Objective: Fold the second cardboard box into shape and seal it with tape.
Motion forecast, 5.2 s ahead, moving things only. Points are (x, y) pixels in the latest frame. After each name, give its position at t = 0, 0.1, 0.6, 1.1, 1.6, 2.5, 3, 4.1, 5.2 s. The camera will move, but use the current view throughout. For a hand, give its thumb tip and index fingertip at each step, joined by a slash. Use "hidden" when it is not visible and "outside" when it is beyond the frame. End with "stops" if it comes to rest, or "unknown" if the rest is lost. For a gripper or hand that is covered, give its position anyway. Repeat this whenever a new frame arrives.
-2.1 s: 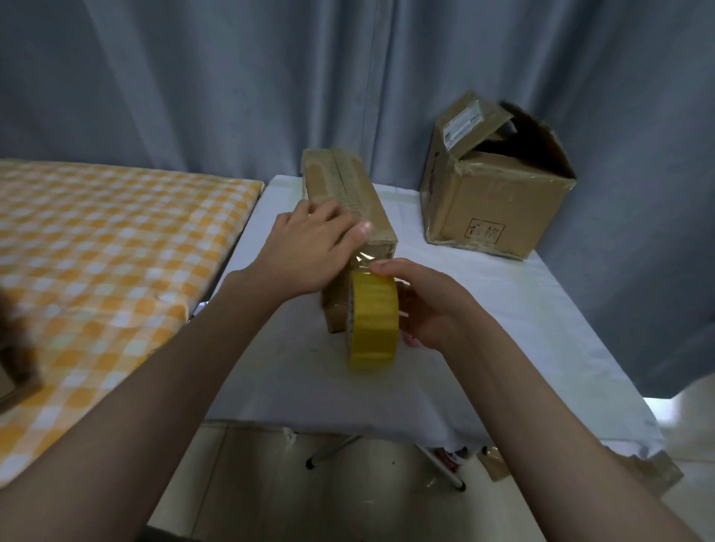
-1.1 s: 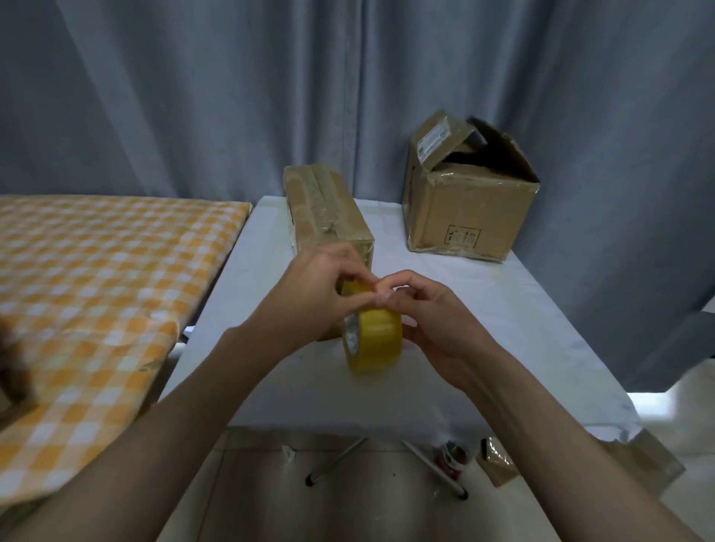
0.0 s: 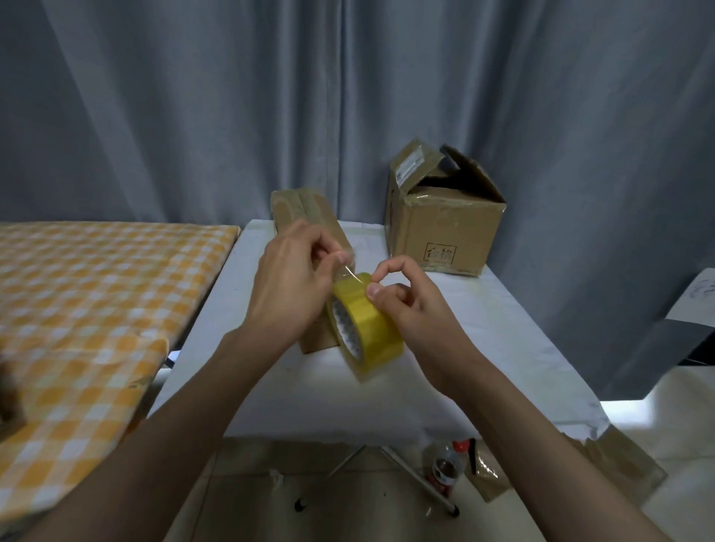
long narrow cardboard box: (313, 263) (313, 263) (316, 264) (332, 273) (335, 286) (285, 285) (294, 302) (277, 304) (277, 304)
yellow tape roll: (364, 321) (369, 318) (438, 314) (450, 331) (450, 331) (450, 331) (450, 331) (443, 320) (412, 361)
left hand: (342, 252)/(341, 258) (354, 261)/(347, 266) (320, 271)/(317, 235) (354, 274)/(347, 250) (325, 231)/(316, 224) (209, 217)/(177, 230) (228, 246)/(220, 217) (406, 264)/(410, 266) (363, 218)/(367, 223)
right hand: (371, 284)/(372, 283) (376, 281)/(378, 281) (430, 306)/(427, 284) (384, 253)/(392, 262) (367, 280)/(393, 274) (375, 231)/(372, 230) (385, 263)/(386, 254) (452, 337)/(457, 335) (408, 302)/(398, 323)

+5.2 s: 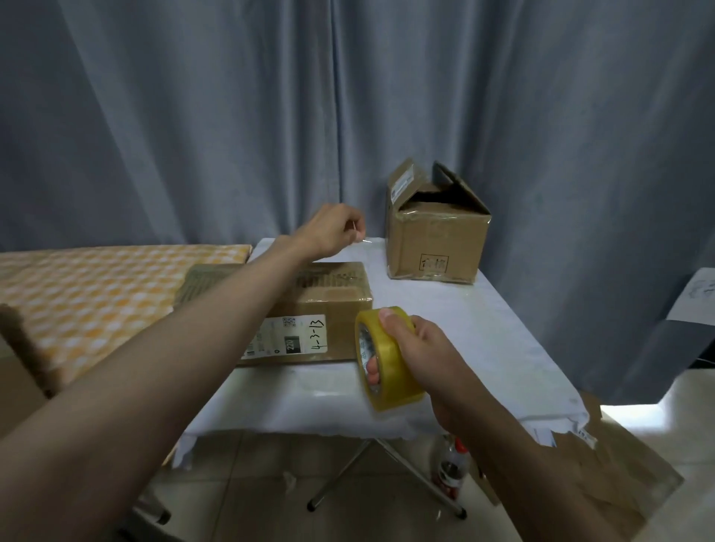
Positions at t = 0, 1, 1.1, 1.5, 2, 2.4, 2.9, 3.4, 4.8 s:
long narrow cardboard box: (285, 313) (256, 318) (256, 316) (252, 311) stops
yellow tape roll: (389, 358) (361, 363) (360, 353) (355, 362) stops
small pink box cutter: hidden hidden hidden (388, 339) (401, 326) (379, 299) (371, 306) (376, 306) hidden
left hand: (355, 235)/(358, 239) (350, 288)/(351, 289) (352, 291)/(350, 287) (362, 315)/(346, 273) (364, 336)/(344, 276) (364, 341)/(347, 279) (367, 341)/(346, 278) (367, 340)/(347, 279) (349, 287)/(352, 291)
right hand: (386, 307)/(381, 326) (353, 332)/(352, 341) (351, 318)/(347, 335) (390, 327)/(384, 325) (398, 323)/(397, 323) (380, 302)/(368, 296) (373, 305)/(361, 302) (380, 308)/(365, 307) (342, 319)/(343, 319)

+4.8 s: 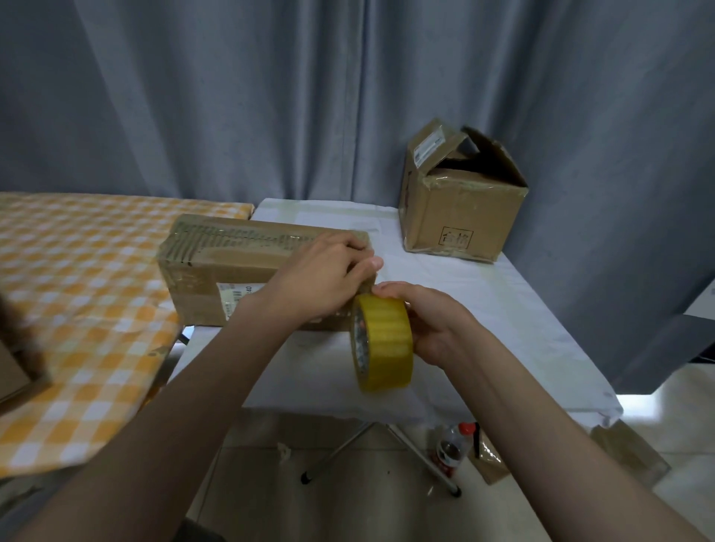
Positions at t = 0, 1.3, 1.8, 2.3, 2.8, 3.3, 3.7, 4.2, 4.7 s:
yellow tape roll: (381, 342) (402, 334) (405, 336) (422, 313) (452, 295) (452, 311) (461, 308) stops
left hand: (379, 255)/(377, 260) (412, 300)/(403, 288) (409, 275)/(403, 280) (398, 230)/(397, 237) (405, 245)/(378, 235) (356, 291)/(358, 234) (343, 320)/(356, 255) (373, 317)/(357, 266) (367, 299)/(348, 280)
right hand: (367, 291)/(367, 291) (418, 293)/(403, 287) (411, 307)/(433, 279) (419, 273)/(426, 272) (441, 268)/(462, 245) (433, 310)/(439, 288) (367, 234)/(359, 231) (373, 238)/(359, 252) (372, 266)/(359, 257)

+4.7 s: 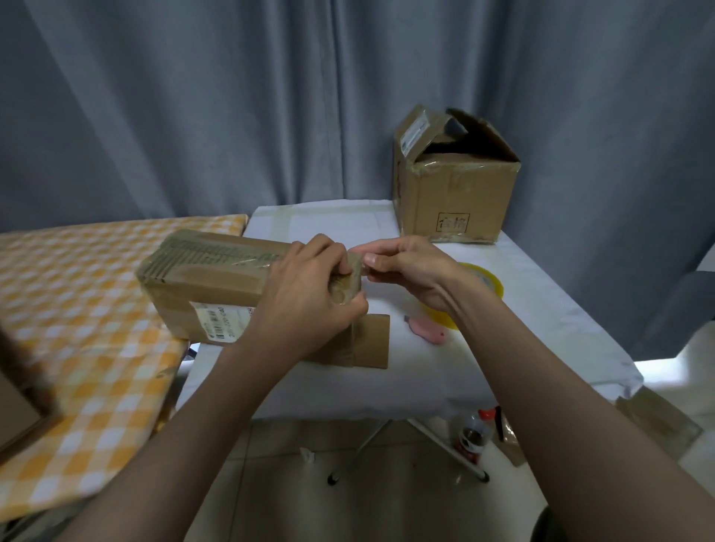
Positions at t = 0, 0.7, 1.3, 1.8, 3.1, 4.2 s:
long narrow cardboard box: (252, 297) (250, 298) (248, 298) (248, 299) (262, 277) (322, 274)
left hand: (363, 296)/(343, 279) (362, 324)/(346, 276) (359, 316)/(346, 275) (356, 323)/(348, 257) (169, 231)/(177, 229) (345, 252)/(329, 226)
right hand: (367, 262)/(353, 255) (361, 262)/(360, 264) (370, 277)/(355, 263) (352, 274)/(349, 259) (297, 253)/(313, 265) (459, 318)/(452, 292)

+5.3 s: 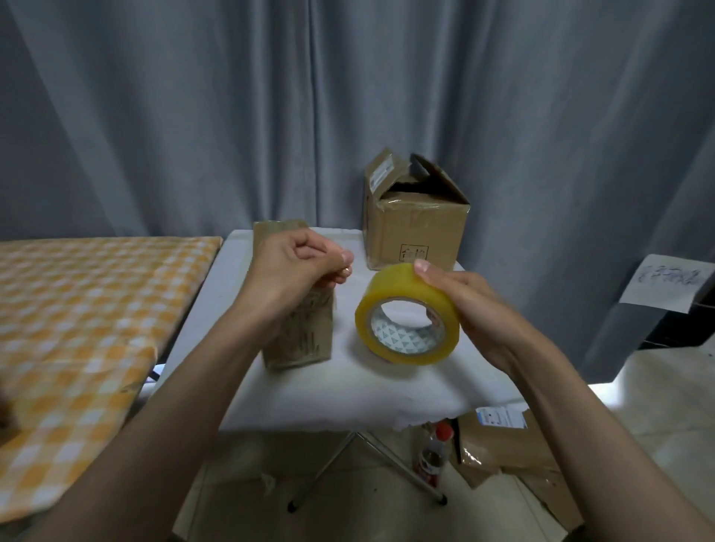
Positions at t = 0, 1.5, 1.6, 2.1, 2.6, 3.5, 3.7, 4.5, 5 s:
long narrow cardboard box: (295, 296) (295, 296) (282, 293) (274, 295) stops
yellow tape roll: (407, 314) (378, 324) (365, 327) (363, 342) (359, 335) stops
small pink box cutter: (387, 352) (387, 352) (387, 352) (394, 352) (400, 353) (355, 268) (341, 283) (333, 283) (380, 273)
left hand: (346, 253)/(340, 257) (271, 254)/(269, 249) (315, 254)/(317, 255) (332, 300)/(304, 262) (337, 306)/(302, 258) (353, 309)/(297, 267) (357, 310)/(298, 267) (355, 311)/(299, 269) (356, 312)/(295, 265)
right hand: (414, 260)/(404, 300) (337, 286)/(362, 301) (325, 286)/(348, 301) (321, 298)/(350, 321) (401, 348)/(396, 344) (351, 265)/(351, 273) (345, 283)/(330, 282) (332, 296)/(329, 268) (384, 280)/(376, 278)

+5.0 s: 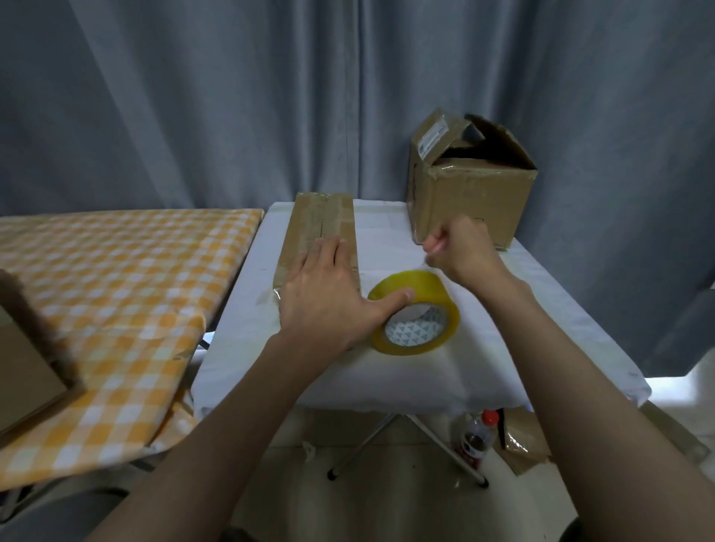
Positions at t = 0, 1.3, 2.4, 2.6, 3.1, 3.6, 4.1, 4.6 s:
yellow tape roll: (412, 313) (416, 318) (422, 322) (411, 315) (430, 290) (418, 273) (403, 294) (403, 294)
small pink box cutter: (436, 246) (479, 325) (479, 325) (479, 325) (479, 325) hidden hidden hidden
left hand: (411, 288)/(342, 236) (367, 259)/(347, 234) (420, 260)/(410, 261) (402, 245)/(403, 250) (400, 218)/(396, 223) (344, 217)/(339, 200) (280, 248)/(275, 248) (299, 266)/(284, 256)
right hand: (438, 255)/(429, 252) (381, 281)/(377, 281) (412, 269)/(410, 257) (409, 275)/(416, 237) (422, 254)/(426, 249) (415, 279)/(408, 243) (385, 245)/(380, 249) (349, 262)/(354, 256)

